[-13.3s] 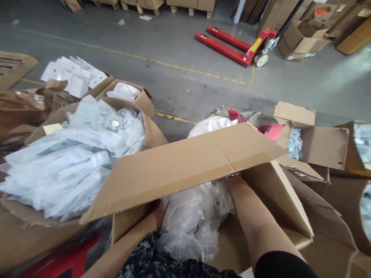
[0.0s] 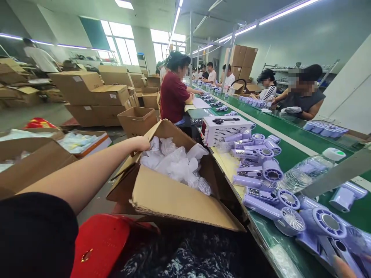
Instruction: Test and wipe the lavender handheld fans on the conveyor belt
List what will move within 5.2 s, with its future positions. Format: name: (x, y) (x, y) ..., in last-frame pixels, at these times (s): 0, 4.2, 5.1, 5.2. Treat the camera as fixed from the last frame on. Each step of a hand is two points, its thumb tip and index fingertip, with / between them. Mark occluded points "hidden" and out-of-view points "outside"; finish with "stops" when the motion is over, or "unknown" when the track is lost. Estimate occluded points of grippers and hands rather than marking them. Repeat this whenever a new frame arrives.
cardboard box of plastic bags: (171, 178) (191, 157) (318, 222) (318, 222)
left hand: (153, 146)/(148, 143) (180, 163)/(175, 165) unknown

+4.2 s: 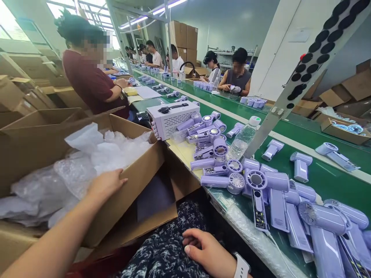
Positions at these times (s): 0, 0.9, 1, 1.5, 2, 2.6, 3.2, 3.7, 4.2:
cardboard box of plastic bags: (81, 181) (238, 194) stops
lavender handheld fan: (301, 164) (293, 158) (285, 157) (370, 146) (266, 216) (264, 205) (322, 201) (314, 200) (312, 208)
lavender handheld fan: hidden hidden hidden hidden (311, 226) (316, 215) outside outside (370, 218)
white charging cable: (282, 253) (282, 253) (282, 253) (282, 253) (285, 252) (290, 251) (332, 273) (335, 277) (324, 272)
right hand: (184, 252)/(179, 238) (280, 153)/(284, 155) (271, 151)/(276, 152) (343, 170)/(351, 171) (297, 269)/(288, 227) (298, 253)/(281, 242) (348, 266)/outside outside (346, 260)/(323, 276)

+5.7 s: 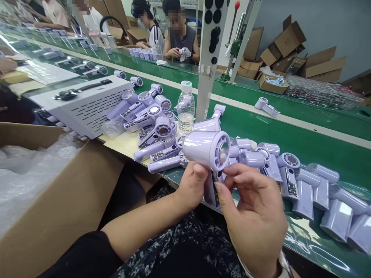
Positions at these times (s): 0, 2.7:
right hand: (221, 183)/(231, 186) (280, 109)/(280, 108)

